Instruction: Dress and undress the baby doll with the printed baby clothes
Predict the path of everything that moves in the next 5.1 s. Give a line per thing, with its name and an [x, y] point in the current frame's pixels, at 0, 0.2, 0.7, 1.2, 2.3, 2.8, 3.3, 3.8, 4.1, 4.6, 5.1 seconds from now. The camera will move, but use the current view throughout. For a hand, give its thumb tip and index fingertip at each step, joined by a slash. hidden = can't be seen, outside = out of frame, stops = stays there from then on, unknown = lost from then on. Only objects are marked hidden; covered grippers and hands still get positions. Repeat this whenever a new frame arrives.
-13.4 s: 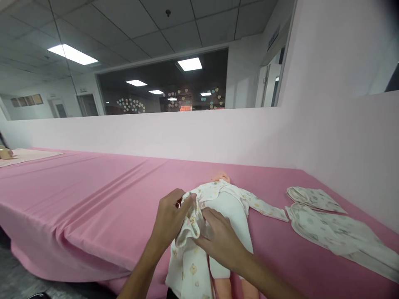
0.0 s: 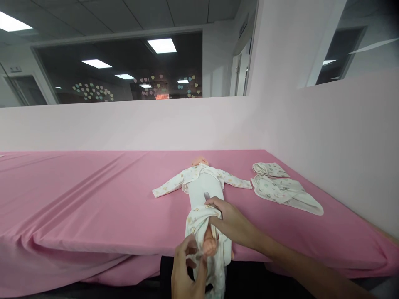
white printed baby pants: [206, 231] [206, 231] [204, 232] [201, 234] [216, 239] [216, 236] [216, 241] [209, 225] [204, 217] [212, 225] [214, 233]
baby doll in printed shirt: [204, 186] [204, 186] [205, 185] [205, 184] [203, 185] [203, 185] [205, 185] [210, 183] stops
left hand: [203, 254]/[192, 239] [202, 247]/[190, 228] [190, 228]/[189, 214] [198, 242]/[192, 219] [188, 242]/[190, 231] [190, 246]/[192, 242] [224, 224]/[212, 220] [211, 199]/[202, 203] [202, 191]/[196, 191] [208, 192]/[209, 191] [206, 208]/[205, 205]
right hand: [215, 217]/[207, 214] [213, 216]/[207, 210] [210, 217]/[201, 205] [208, 224]/[204, 220] [241, 242]/[249, 253] [240, 235]/[244, 243] [227, 256]/[222, 245] [217, 218]/[218, 217] [225, 219]/[223, 219] [223, 189]/[215, 194] [209, 204]/[212, 204]

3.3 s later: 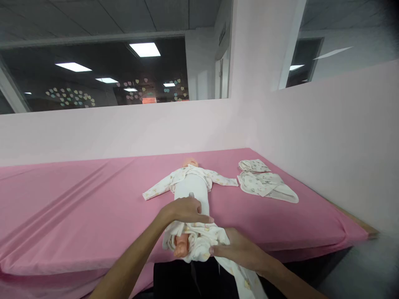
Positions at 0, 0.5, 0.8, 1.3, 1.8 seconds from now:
white printed baby pants: [203, 239] [196, 225] [191, 218] [198, 224] [200, 232]
left hand: [210, 222]/[199, 220] [196, 200]/[188, 204] [188, 192]/[182, 193] [193, 193]/[195, 192] [192, 209]/[192, 206]
right hand: [213, 252]/[209, 243] [204, 218]/[204, 216] [212, 218]/[210, 217] [207, 189]/[201, 194] [194, 205]/[198, 204]

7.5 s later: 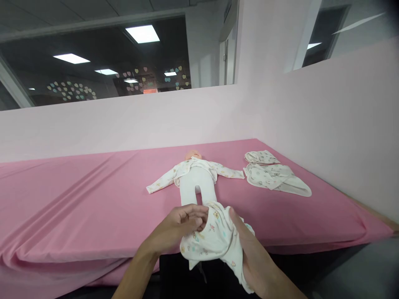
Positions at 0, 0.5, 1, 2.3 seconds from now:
white printed baby pants: [215, 236] [214, 240] [214, 248] [223, 234]
left hand: [204, 221]/[212, 214] [202, 208]/[214, 206] [210, 215]/[224, 214] [215, 205]/[220, 200]
right hand: [223, 210]/[208, 208] [216, 225]/[218, 240] [211, 229]/[211, 245] [225, 208]/[220, 206]

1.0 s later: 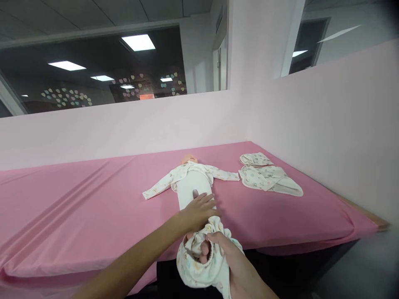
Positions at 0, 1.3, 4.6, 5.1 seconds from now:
white printed baby pants: [210, 252] [219, 238] [215, 225] [208, 223]
left hand: [206, 219]/[220, 217] [211, 209]/[216, 204] [216, 212]/[217, 216] [208, 209]/[217, 203]
right hand: [205, 232]/[205, 249] [219, 212]/[214, 209] [216, 207]/[218, 212] [223, 225]/[215, 219]

